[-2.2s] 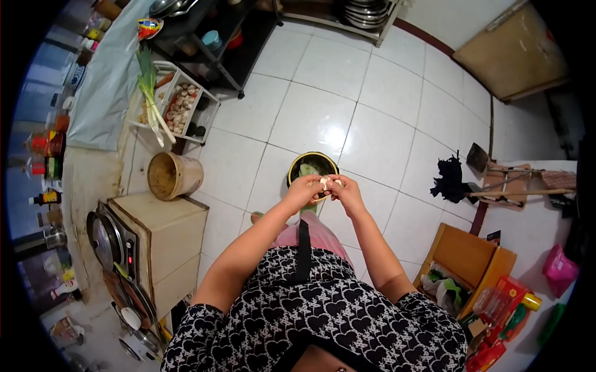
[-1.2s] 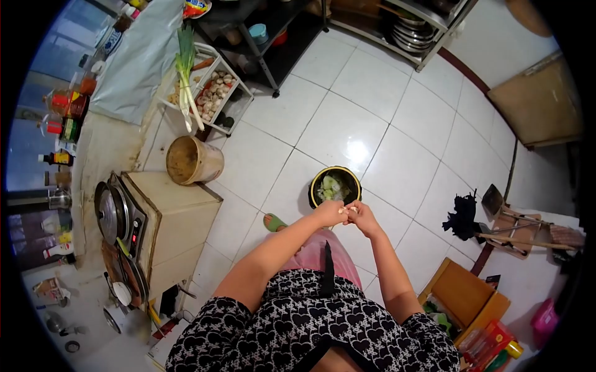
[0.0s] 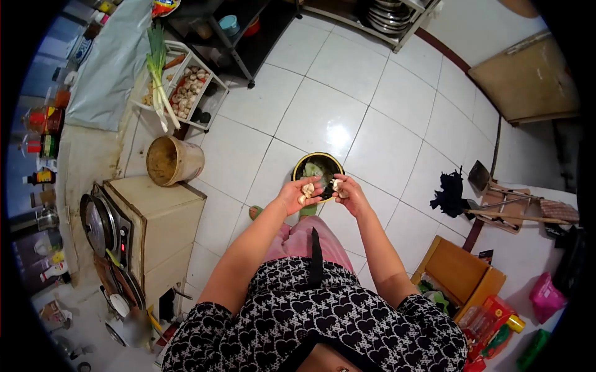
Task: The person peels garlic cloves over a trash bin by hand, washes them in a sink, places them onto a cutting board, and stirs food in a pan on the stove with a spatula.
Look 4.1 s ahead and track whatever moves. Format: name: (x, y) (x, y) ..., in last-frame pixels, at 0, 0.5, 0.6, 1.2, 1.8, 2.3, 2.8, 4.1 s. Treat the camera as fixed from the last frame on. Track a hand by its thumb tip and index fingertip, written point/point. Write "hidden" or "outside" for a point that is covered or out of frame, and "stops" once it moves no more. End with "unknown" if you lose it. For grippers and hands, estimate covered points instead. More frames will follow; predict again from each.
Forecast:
handful of peeled garlic cloves: (306, 192) (281, 193) (267, 188) hidden hidden (252, 50) (379, 28) (537, 110)
partial garlic bulb with papery skin: (336, 186) (316, 186) (304, 176) (186, 101) hidden hidden hidden hidden
left hand: (305, 176)/(318, 178) (284, 178)/(290, 185) (267, 173)/(274, 177) (191, 138)/(191, 142) (186, 109)/(185, 113) (259, 42)/(259, 44) (387, 30)/(389, 30) (535, 113)/(537, 116)
right hand: (339, 185)/(335, 177) (320, 178)/(314, 175) (301, 168)/(296, 166) (183, 102)/(185, 100) (195, 91)/(196, 94) (258, 34)/(258, 36) (389, 21)/(389, 21) (540, 109)/(542, 110)

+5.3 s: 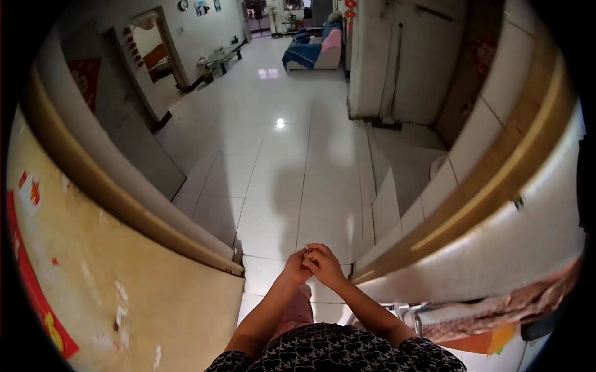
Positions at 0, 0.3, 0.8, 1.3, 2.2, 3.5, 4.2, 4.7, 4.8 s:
handful of peeled garlic cloves: hidden hidden hidden hidden (432, 110) (474, 145) (478, 156) (474, 159) hidden
chrome faucet handle: hidden (484, 198) (484, 198) (484, 198) (484, 198) (488, 189) (488, 192) (493, 178) (493, 178)
left hand: (306, 248)/(313, 248) (310, 175)/(316, 176) (378, 135)/(384, 135) (427, 139)/(430, 141) (436, 116)/(437, 117) (480, 146)/(481, 148) (485, 157)/(486, 162) (480, 159)/(480, 167) (476, 156)/(481, 161)
right hand: (305, 263)/(308, 260) (307, 182)/(310, 179) (378, 128)/(380, 128) (425, 130)/(429, 128) (436, 108)/(437, 108) (487, 177)/(491, 181) (489, 184)/(490, 187) (483, 158)/(489, 165) (481, 160)/(487, 169)

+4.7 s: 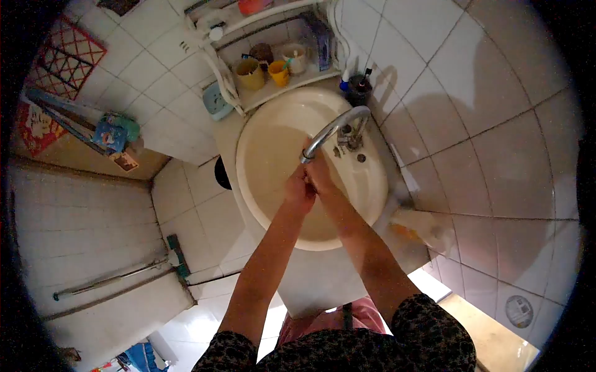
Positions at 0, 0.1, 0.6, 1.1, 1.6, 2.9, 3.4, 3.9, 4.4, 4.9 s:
left hand: (298, 163)/(311, 160) (282, 165)/(298, 157) (292, 158)/(314, 155) (282, 158)/(302, 151) (290, 157)/(310, 148) (286, 157)/(300, 145) (284, 160)/(298, 148) (295, 169)/(310, 157) (296, 165)/(308, 158) (297, 162)/(303, 172)
right hand: (298, 156)/(307, 138) (297, 156)/(307, 140) (289, 167)/(294, 156) (294, 164)/(303, 148) (296, 155)/(301, 141) (289, 158)/(296, 138) (291, 166)/(301, 142) (340, 144)/(315, 142) (322, 160)/(323, 151) (311, 165)/(309, 161)

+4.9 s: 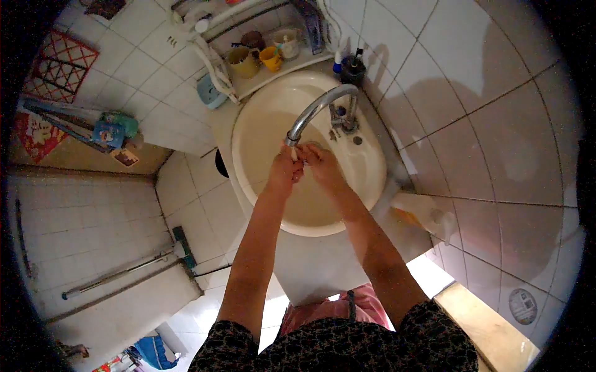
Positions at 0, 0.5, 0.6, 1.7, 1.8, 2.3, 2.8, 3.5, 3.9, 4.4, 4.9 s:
left hand: (290, 147)/(296, 156) (297, 150)/(306, 156) (298, 152)/(303, 153) (294, 155)/(296, 163) (293, 154)/(295, 162) (296, 152)/(295, 153) (303, 155)/(300, 156) (301, 157)/(300, 151) (288, 148)/(298, 143) (297, 152)/(296, 155) (290, 153)/(289, 156)

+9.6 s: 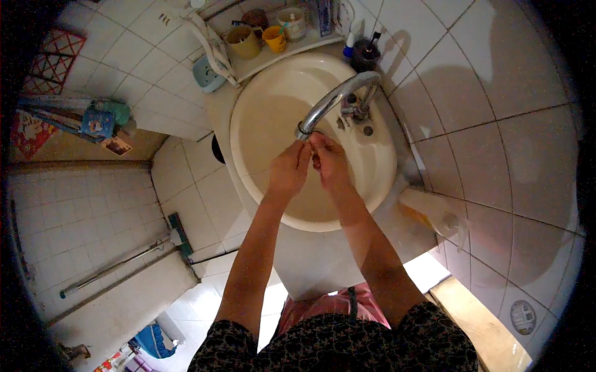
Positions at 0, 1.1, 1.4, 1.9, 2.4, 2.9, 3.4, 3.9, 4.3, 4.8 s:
left hand: (307, 148)/(305, 147) (297, 144)/(295, 150) (305, 143)/(304, 148) (295, 140)/(305, 135) (303, 148)/(305, 140) (299, 150)/(296, 148) (299, 151)/(295, 156) (302, 152)/(300, 153) (298, 151)/(301, 147) (298, 147)/(296, 149)
right hand: (315, 136)/(308, 138) (326, 129)/(319, 136) (320, 133)/(317, 141) (321, 136)/(317, 136) (308, 145)/(309, 145) (314, 147)/(310, 142) (308, 151)/(305, 147) (312, 147)/(305, 144) (307, 144)/(301, 146) (315, 139)/(307, 144)

